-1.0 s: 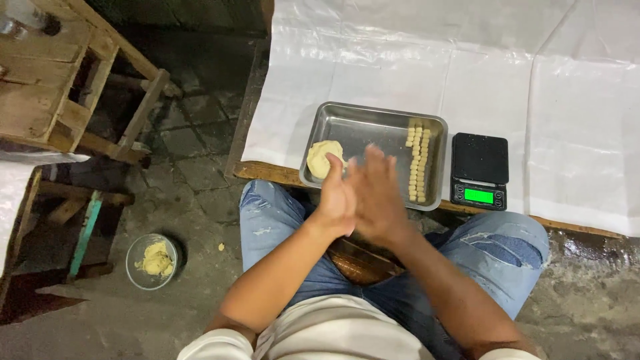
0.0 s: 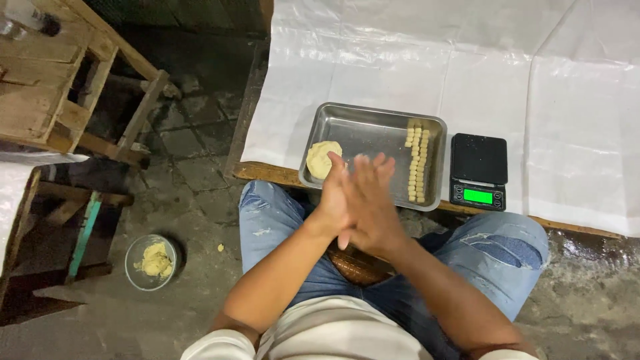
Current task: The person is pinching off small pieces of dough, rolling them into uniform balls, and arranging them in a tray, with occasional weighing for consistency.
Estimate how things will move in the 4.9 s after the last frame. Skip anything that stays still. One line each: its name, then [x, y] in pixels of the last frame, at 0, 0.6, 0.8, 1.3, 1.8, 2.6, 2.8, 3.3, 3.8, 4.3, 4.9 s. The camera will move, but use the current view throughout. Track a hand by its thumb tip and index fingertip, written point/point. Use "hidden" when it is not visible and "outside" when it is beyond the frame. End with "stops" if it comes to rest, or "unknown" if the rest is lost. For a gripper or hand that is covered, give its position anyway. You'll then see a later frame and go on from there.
left hand: [325, 150]/[371, 154] [338, 161]/[390, 182] [376, 216]/[379, 158] [353, 170]/[399, 175] [346, 245]/[357, 160] [333, 149]/[390, 152] [371, 176]/[391, 149] [352, 167]/[403, 169] [353, 175]/[404, 170] [368, 177]/[396, 143] [346, 159]/[401, 162]
right hand: [340, 253]/[343, 174] [357, 217]/[369, 147] [350, 240]/[359, 159] [354, 248]/[360, 162] [348, 245]/[357, 161] [345, 232]/[351, 166] [354, 233]/[360, 154] [351, 226]/[363, 150] [358, 227]/[369, 146] [360, 234]/[376, 145] [352, 258]/[355, 168]

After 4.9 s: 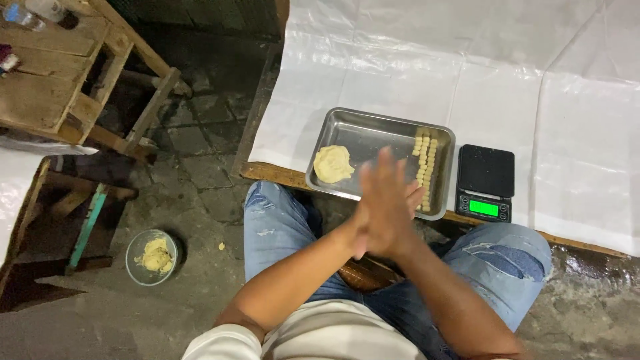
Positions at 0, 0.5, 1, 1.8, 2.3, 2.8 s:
left hand: [352, 161]/[407, 165] [364, 183]/[409, 188] [370, 171]/[409, 183] [341, 147]/[409, 146] [344, 146]/[402, 145] [337, 147]/[401, 140]
right hand: [356, 260]/[362, 169] [358, 244]/[373, 158] [359, 242]/[382, 154] [349, 267]/[360, 181] [349, 266]/[360, 175] [351, 264]/[366, 166]

